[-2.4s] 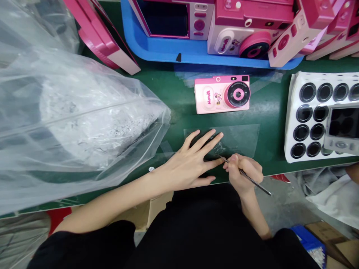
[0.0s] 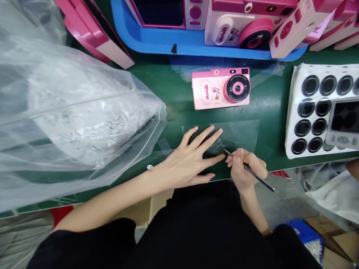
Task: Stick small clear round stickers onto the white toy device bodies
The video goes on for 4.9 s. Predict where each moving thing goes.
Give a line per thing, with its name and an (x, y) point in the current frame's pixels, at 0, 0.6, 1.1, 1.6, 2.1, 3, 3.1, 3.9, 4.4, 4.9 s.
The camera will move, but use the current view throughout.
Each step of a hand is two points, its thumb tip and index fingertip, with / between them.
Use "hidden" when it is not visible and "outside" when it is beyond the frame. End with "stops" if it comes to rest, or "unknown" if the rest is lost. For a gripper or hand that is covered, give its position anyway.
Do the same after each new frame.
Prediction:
metal tweezers: (248, 170) (248, 170) (248, 170) (248, 170) (248, 171) (244, 172) (244, 172) (243, 167) (262, 163) (250, 130)
white toy camera: (344, 123) (344, 123) (344, 123) (344, 123) (344, 123) (344, 123) (344, 123) (344, 123) (344, 123) (347, 111)
left hand: (214, 173)/(224, 157) (215, 173)/(224, 157) (215, 173)/(223, 157) (215, 173)/(223, 156) (215, 173)/(223, 157) (214, 173)/(221, 159) (214, 173)/(222, 159) (215, 174)/(226, 159) (216, 176)/(229, 162) (237, 227)/(244, 215)
right hand: (237, 150)/(235, 168) (235, 150)/(237, 170) (234, 151)/(236, 170) (235, 151)/(237, 170) (234, 151)/(236, 170) (230, 154)/(235, 174) (230, 153)/(236, 174) (239, 151)/(234, 168) (269, 153)/(264, 153) outside

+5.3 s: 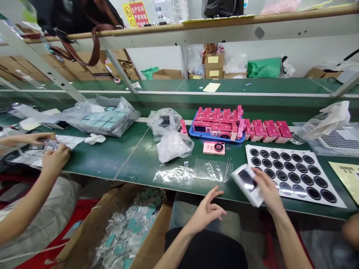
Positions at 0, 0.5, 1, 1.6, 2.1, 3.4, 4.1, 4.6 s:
white toy camera: (248, 185) (203, 201) (205, 200) (207, 200) (204, 192) (205, 193) (201, 189) (204, 194)
left hand: (221, 211)/(220, 187) (198, 210)/(202, 185) (194, 200)/(201, 180) (197, 201)/(202, 180) (195, 192)/(199, 175) (195, 193)/(201, 175) (185, 192)/(195, 170) (185, 195)/(192, 173)
right hand: (255, 175)/(251, 169) (202, 208)/(198, 184) (208, 173)/(201, 169) (210, 170)/(203, 165) (201, 187)/(195, 169) (200, 192)/(194, 170) (190, 186)/(187, 164) (197, 164)/(193, 153)

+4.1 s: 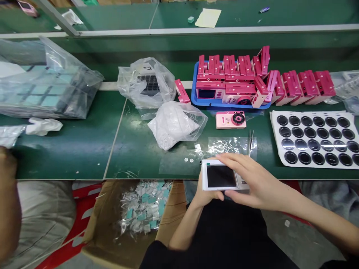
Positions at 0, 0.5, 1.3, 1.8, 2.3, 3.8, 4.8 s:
white toy camera: (224, 175) (226, 180) (224, 182) (208, 204) (206, 195) (208, 202) (203, 203)
left hand: (223, 200)/(217, 157) (224, 205)/(216, 163) (223, 208)/(216, 164) (208, 227)/(206, 175) (202, 208)/(205, 172) (213, 236)/(203, 180) (193, 204)/(212, 182)
right hand: (227, 189)/(216, 158) (236, 159)/(221, 140) (232, 158)/(217, 140) (204, 158)/(204, 159) (202, 161)/(202, 164) (221, 187)/(217, 182) unknown

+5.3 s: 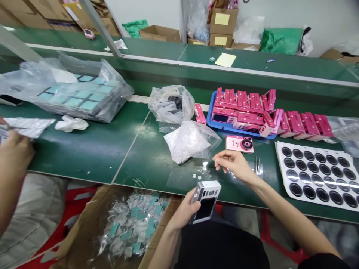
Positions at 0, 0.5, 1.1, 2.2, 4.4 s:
metal tweezers: (257, 166) (257, 166) (257, 166) (257, 166) (268, 169)
white toy camera: (205, 202) (237, 208) (241, 212) (233, 227) (126, 141)
left hand: (197, 203)/(204, 189) (226, 211)/(227, 190) (237, 214)/(234, 200) (221, 207)/(226, 212) (175, 173)/(174, 174)
right hand: (213, 159)/(212, 160) (238, 188)/(236, 188) (244, 201)/(240, 204) unknown

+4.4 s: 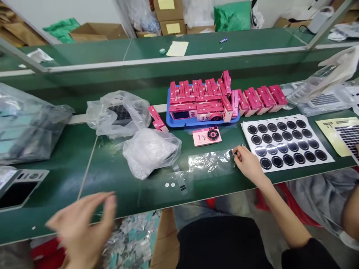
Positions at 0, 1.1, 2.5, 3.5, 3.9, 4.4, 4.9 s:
metal tweezers: (237, 152) (232, 158) (224, 168) (223, 169) (224, 169) (223, 172) (220, 169)
left hand: (129, 194)/(128, 195) (204, 172)/(208, 169) (199, 172)/(203, 170) stops
right hand: (237, 156)/(233, 154) (221, 160)/(222, 161) (218, 162)/(223, 175) (218, 161)/(222, 176) (218, 161)/(223, 175) (217, 164)/(223, 178) (212, 163)/(220, 177)

